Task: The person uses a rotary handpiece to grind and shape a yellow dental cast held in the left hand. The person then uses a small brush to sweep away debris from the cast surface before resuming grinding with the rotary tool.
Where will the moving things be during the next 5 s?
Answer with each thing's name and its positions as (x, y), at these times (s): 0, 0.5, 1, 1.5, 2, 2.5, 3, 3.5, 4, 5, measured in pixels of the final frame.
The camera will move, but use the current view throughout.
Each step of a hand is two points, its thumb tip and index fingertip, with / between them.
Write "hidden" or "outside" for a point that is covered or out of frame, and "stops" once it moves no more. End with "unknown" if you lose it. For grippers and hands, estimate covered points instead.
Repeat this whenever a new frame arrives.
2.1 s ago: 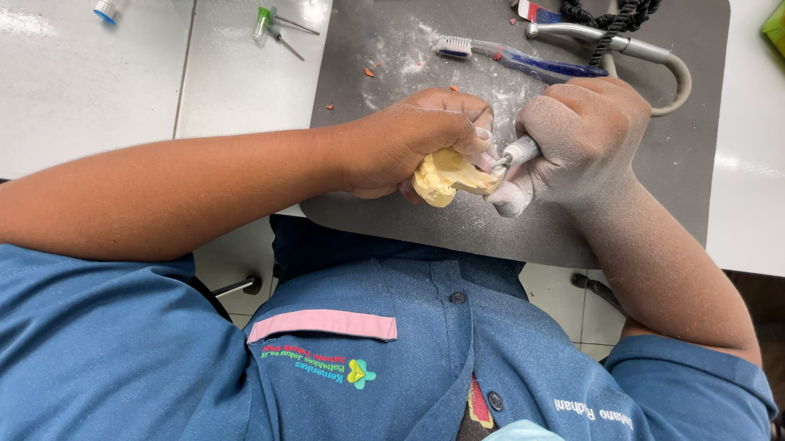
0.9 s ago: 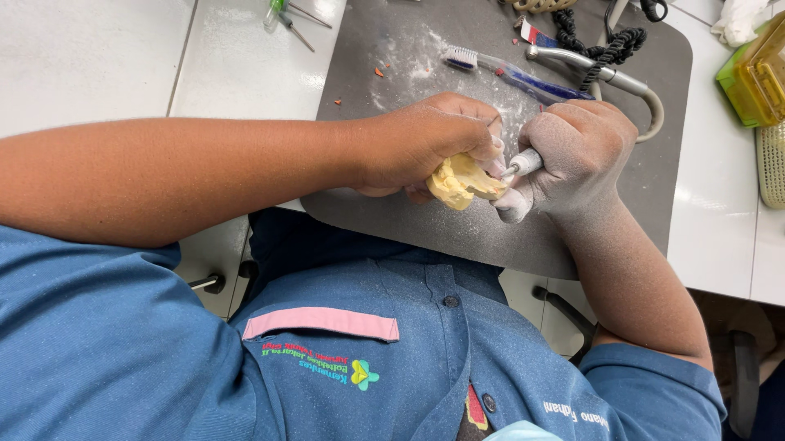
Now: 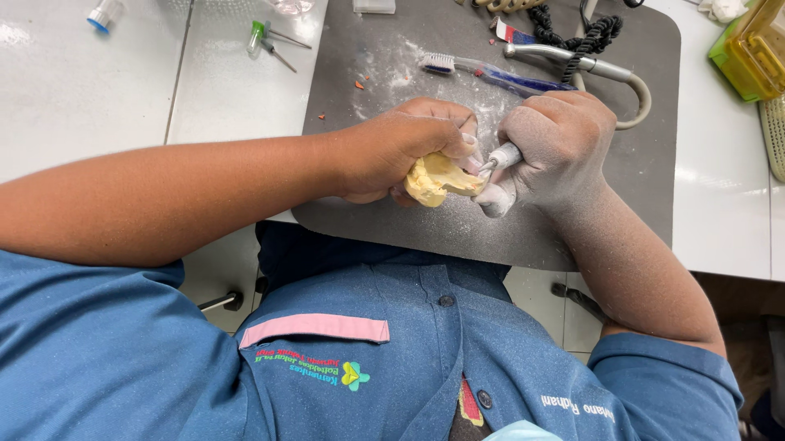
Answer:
yellow dental cast: (439, 178) (443, 177) (442, 183) (442, 184) (442, 184) (442, 182) (443, 182) (440, 182) (470, 129) (501, 124)
black rotary handpiece: (505, 156) (504, 159) (504, 155) (506, 161) (505, 162) (505, 160) (507, 160) (512, 155) (556, 149) (571, 126)
left hand: (464, 148)/(468, 159) (470, 151)/(471, 161) (471, 157)/(472, 166) (472, 158)/(473, 167) (470, 156)/(477, 165) (468, 153)/(475, 166) (467, 153)/(479, 163) (481, 147)/(472, 156) (483, 159)/(500, 112) (492, 149)/(530, 69)
right hand: (453, 182)/(515, 145) (457, 184)/(515, 144) (467, 207)/(513, 147) (473, 219)/(517, 150) (459, 198)/(518, 152) (460, 196)/(516, 148) (460, 194)/(519, 148) (462, 184)/(524, 144) (487, 169)/(545, 120) (519, 119)/(554, 112)

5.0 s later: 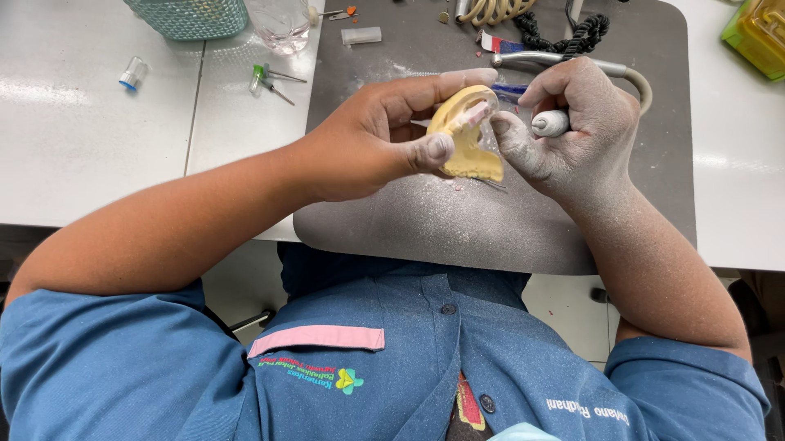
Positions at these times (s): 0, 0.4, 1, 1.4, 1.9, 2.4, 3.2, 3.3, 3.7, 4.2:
yellow dental cast: (465, 132) (446, 152) (440, 163) stops
black rotary handpiece: (552, 124) (517, 148) (495, 150) (486, 152) stops
left hand: (450, 157)/(492, 78) (461, 204)/(456, 118) (459, 201)/(433, 138) (458, 204)/(427, 142) (454, 204)/(431, 136) stops
right hand: (497, 124)/(537, 112) (463, 185)/(519, 151) (440, 194)/(511, 146) (439, 199)/(508, 148) (437, 197)/(509, 153) (436, 194)/(503, 151) (442, 187)/(509, 153) (442, 196)/(511, 155) (444, 193)/(512, 155) (445, 169)/(509, 152)

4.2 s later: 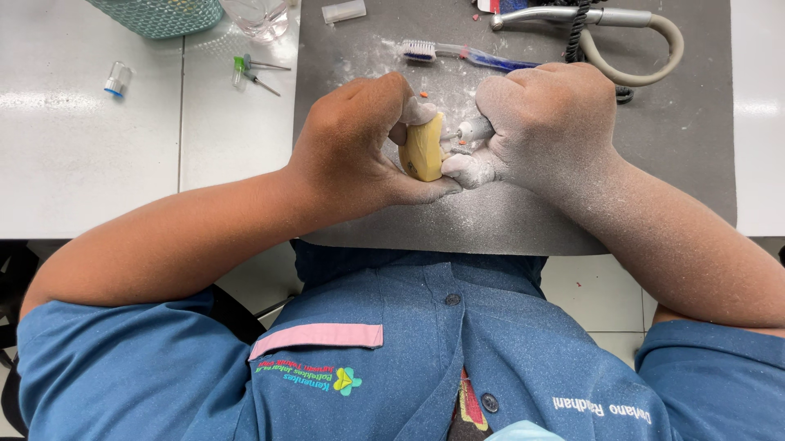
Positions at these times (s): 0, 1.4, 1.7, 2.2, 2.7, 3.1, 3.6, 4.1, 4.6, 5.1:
yellow dental cast: (423, 147) (425, 149) (428, 135) (418, 136) (403, 118) (408, 141) (410, 145) (415, 148) stops
black rotary handpiece: (477, 129) (480, 131) (494, 120) (523, 139) (499, 160) (482, 140) (469, 141) (461, 140) stops
left hand: (448, 188)/(416, 121) (450, 192)/(423, 118) (448, 176)/(420, 105) (412, 87)/(446, 102) (391, 73)/(432, 118) (416, 78)/(422, 145) (416, 93)/(409, 162) (417, 96)/(414, 165) (415, 94)/(412, 161) (417, 92)/(410, 157)
right hand: (439, 150)/(509, 124) (438, 184)/(516, 131) (443, 168)/(514, 121) (453, 156)/(487, 105) (436, 166)/(473, 144) (436, 176)/(501, 136) (430, 182)/(496, 131) (429, 169)/(490, 127) (434, 158)/(490, 133) (472, 136)/(491, 128)

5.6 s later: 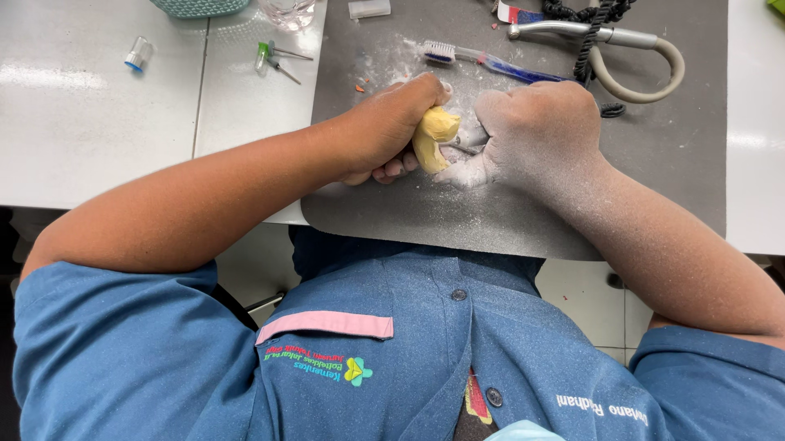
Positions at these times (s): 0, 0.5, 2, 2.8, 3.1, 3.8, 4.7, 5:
yellow dental cast: (433, 137) (432, 134) (451, 127) (457, 149) (457, 154) (462, 157) (464, 138) (470, 134)
black rotary handpiece: (473, 137) (473, 143) (514, 78) (501, 81) (494, 84) (494, 82) (500, 88) (515, 108)
left hand: (439, 89)/(429, 149) (441, 88)/(426, 149) (445, 96)/(449, 105) (441, 117)/(437, 135) (446, 124)/(435, 140) (455, 134)/(450, 134) (456, 130)/(449, 120) (471, 136)/(462, 114)
right hand: (460, 148)/(507, 135) (467, 143)/(502, 133) (511, 96)/(525, 68) (489, 100)/(509, 74) (485, 104)/(503, 70) (487, 99)/(504, 71) (506, 89)/(524, 78) (497, 147)/(519, 105)

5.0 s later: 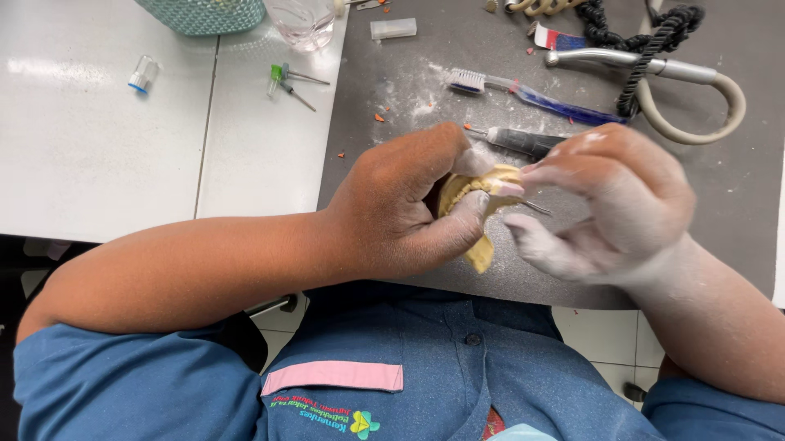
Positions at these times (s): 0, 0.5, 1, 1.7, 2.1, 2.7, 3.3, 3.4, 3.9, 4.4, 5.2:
yellow dental cast: (480, 202) (490, 198) (508, 202) (474, 181) (477, 181) (490, 220) (487, 206) (485, 206) (481, 217) (477, 225) (452, 63)
left hand: (480, 203)/(471, 179) (487, 208)/(471, 182) (487, 227)/(499, 201) (463, 147)/(467, 146) (466, 144)/(479, 161) (493, 213)/(499, 175) (481, 166)/(492, 168) (481, 162)/(492, 170) (485, 173)/(499, 191) (474, 195)/(497, 205) (437, 30)/(449, 51)
right hand: (509, 214)/(536, 170) (513, 212)/(526, 193) (536, 240)/(557, 218) (504, 202)/(516, 163) (512, 198)/(521, 157) (522, 209)/(523, 156) (526, 203)/(528, 156) (522, 207)/(527, 160) (518, 241)/(531, 188) (505, 257)/(533, 200) (573, 114)/(581, 102)

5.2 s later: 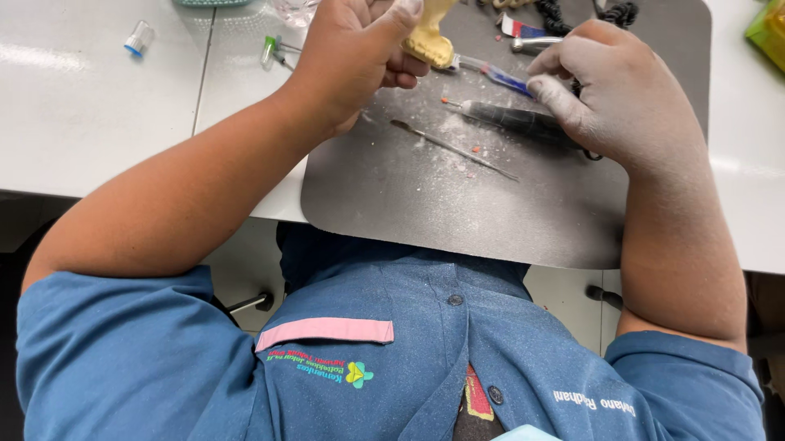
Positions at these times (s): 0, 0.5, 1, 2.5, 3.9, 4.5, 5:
yellow dental cast: (430, 28) (421, 81) (422, 98) (441, 137) (471, 139) (473, 140) (486, 131)
blue and clear toothbrush: (505, 80) outside (494, 34) (523, 31) (536, 21) (545, 20) (539, 27)
left hand: outside/(427, 19) (422, 31)/(434, 71) (412, 38)/(426, 75) (431, 76)/(449, 112) (458, 96)/(464, 106) (468, 103)/(474, 108) (473, 110)/(481, 97)
right hand: (536, 83)/(543, 75) (550, 25)/(552, 25) (513, 52)/(533, 57) (546, 67)/(580, 48) (547, 59)/(554, 43) (536, 65)/(555, 46) (527, 69)/(547, 57)

